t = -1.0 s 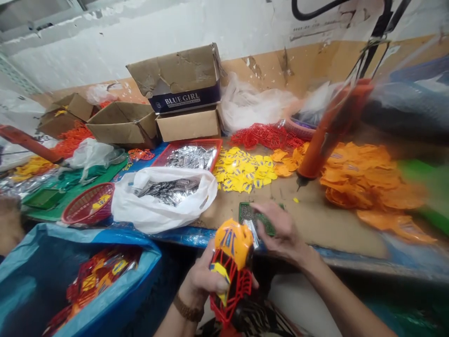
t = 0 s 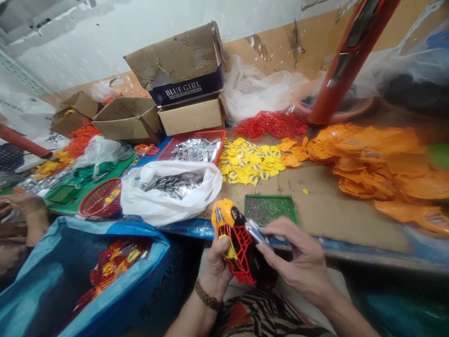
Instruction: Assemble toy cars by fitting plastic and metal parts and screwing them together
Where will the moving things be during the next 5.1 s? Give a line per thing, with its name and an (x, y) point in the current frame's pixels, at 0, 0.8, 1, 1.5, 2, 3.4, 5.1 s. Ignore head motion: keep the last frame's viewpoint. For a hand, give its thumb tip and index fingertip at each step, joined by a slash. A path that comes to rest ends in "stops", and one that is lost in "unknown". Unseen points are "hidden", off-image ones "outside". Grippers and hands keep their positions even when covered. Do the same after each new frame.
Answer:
orange, red and black toy car: (239, 243) (240, 239) (240, 239) (241, 242) (245, 238) (252, 247) hidden
chrome side trim piece: (258, 235) (257, 240) (257, 240) (251, 242) (253, 241) (252, 245) hidden
left hand: (229, 238)/(238, 226) (247, 245)/(234, 212) (248, 246)/(235, 213) (246, 242)/(243, 219) (245, 232)/(245, 225) (255, 240)/(253, 226) unknown
right hand: (263, 241)/(261, 234) (261, 247)/(255, 242) (262, 247)/(256, 242) (256, 253)/(252, 247) (257, 249)/(252, 241) (271, 252)/(264, 233) unknown

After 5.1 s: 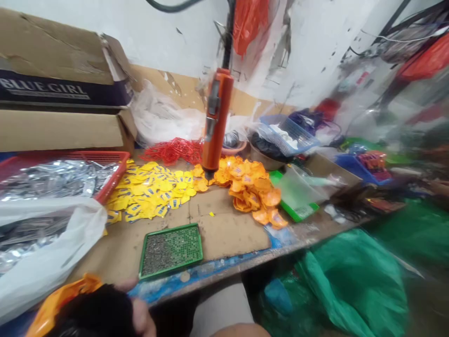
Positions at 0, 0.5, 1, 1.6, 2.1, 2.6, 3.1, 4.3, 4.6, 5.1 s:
orange, red and black toy car: hidden hidden (76, 336) outside (130, 328) (129, 327) (130, 329) (137, 334) stops
chrome side trim piece: hidden hidden outside outside (128, 332) (126, 331) (129, 331) (142, 329) (149, 330) (153, 331)
orange electric screwdriver: (217, 122) (217, 122) (200, 150) (172, 185) (185, 193) (186, 194) hidden hidden hidden hidden

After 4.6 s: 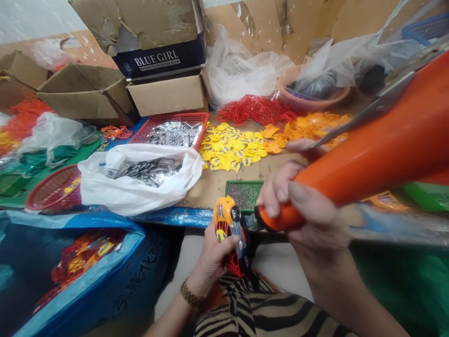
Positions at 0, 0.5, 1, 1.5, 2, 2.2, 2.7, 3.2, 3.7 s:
orange, red and black toy car: (230, 236) (231, 235) (233, 237) (236, 242) (237, 240) (239, 245) (245, 262) (245, 258) (252, 263)
chrome side trim piece: (238, 237) (241, 238) (242, 239) (241, 242) (241, 239) (239, 245) (246, 269) (251, 269) (258, 276)
orange electric screwdriver: (365, 157) (357, 152) (361, 148) (361, 167) (381, 144) (389, 135) (336, 127) (313, 138) (307, 140)
left hand: (240, 235)/(235, 218) (243, 235)/(234, 214) (244, 237)/(235, 213) (244, 236)/(237, 216) (242, 234)/(237, 217) (240, 243)/(238, 220) (250, 291)/(247, 234) (251, 292)/(248, 230) (257, 305)/(247, 232)
right hand: (280, 180)/(291, 162) (270, 184)/(279, 154) (270, 186)/(276, 179) (267, 192)/(283, 171) unknown

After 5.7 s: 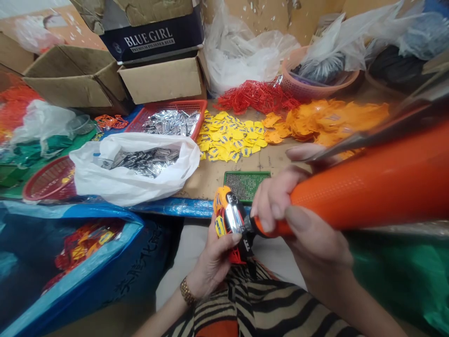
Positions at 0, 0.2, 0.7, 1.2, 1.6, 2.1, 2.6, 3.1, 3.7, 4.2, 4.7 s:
orange, red and black toy car: (232, 226) (232, 226) (231, 229) (230, 227) (223, 223) (221, 225) (223, 222) (223, 220) (222, 224) stops
chrome side trim piece: (234, 219) (234, 219) (234, 221) (232, 220) (223, 219) (233, 220) (236, 217) (236, 216) (236, 221) (238, 224) hidden
orange electric screwdriver: hidden hidden hidden hidden (345, 162) (340, 135) (335, 130) (329, 131) (324, 125) (348, 105) (344, 33)
left hand: (240, 234)/(224, 203) (241, 234)/(225, 202) (239, 235)/(224, 205) (238, 232)/(224, 203) (219, 223)/(221, 216) (220, 220)/(221, 212) (214, 215)/(215, 210) (213, 214)/(214, 206) (214, 223)/(214, 206) (214, 224)/(216, 207) (215, 228)/(209, 206)

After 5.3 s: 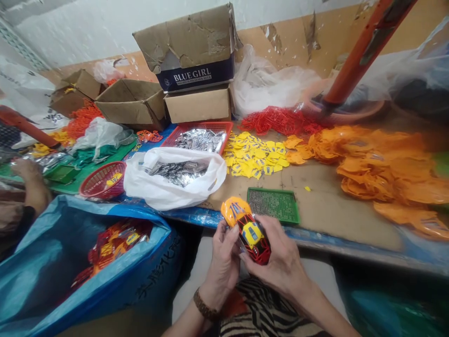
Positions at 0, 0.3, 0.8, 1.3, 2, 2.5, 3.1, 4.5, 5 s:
orange, red and black toy car: (247, 229) (247, 231) (253, 245) (270, 275) (269, 271) (267, 269) (282, 284) (281, 275) (281, 281)
left hand: (240, 225)/(235, 218) (240, 225)/(236, 219) (244, 230)/(247, 226) (266, 250)/(270, 243) (263, 249)/(267, 237) (260, 249)/(266, 238) (276, 259)/(276, 250) (273, 254)/(272, 242) (273, 254)/(271, 243)
right hand: (249, 250)/(255, 217) (250, 251)/(255, 219) (262, 258)/(266, 234) (285, 262)/(287, 243) (283, 265)/(285, 242) (282, 265)/(283, 241) (302, 284)/(306, 259) (297, 276)/(300, 249) (299, 278)/(300, 252)

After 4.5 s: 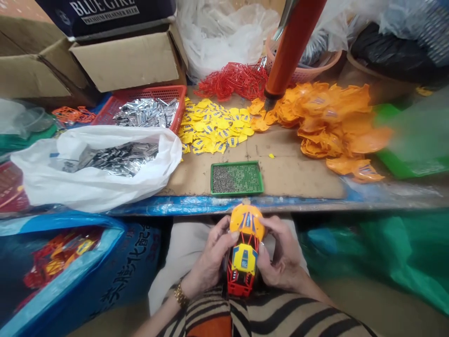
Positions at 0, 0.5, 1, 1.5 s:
orange, red and black toy car: (245, 249) (246, 253) (234, 222) (233, 224)
left hand: (237, 231)/(238, 218) (238, 231)/(238, 218) (232, 227)/(230, 216) (227, 228)/(231, 230)
right hand: (260, 245)/(260, 221) (261, 247)/(260, 224) (230, 242)/(237, 208) (234, 242)/(234, 215)

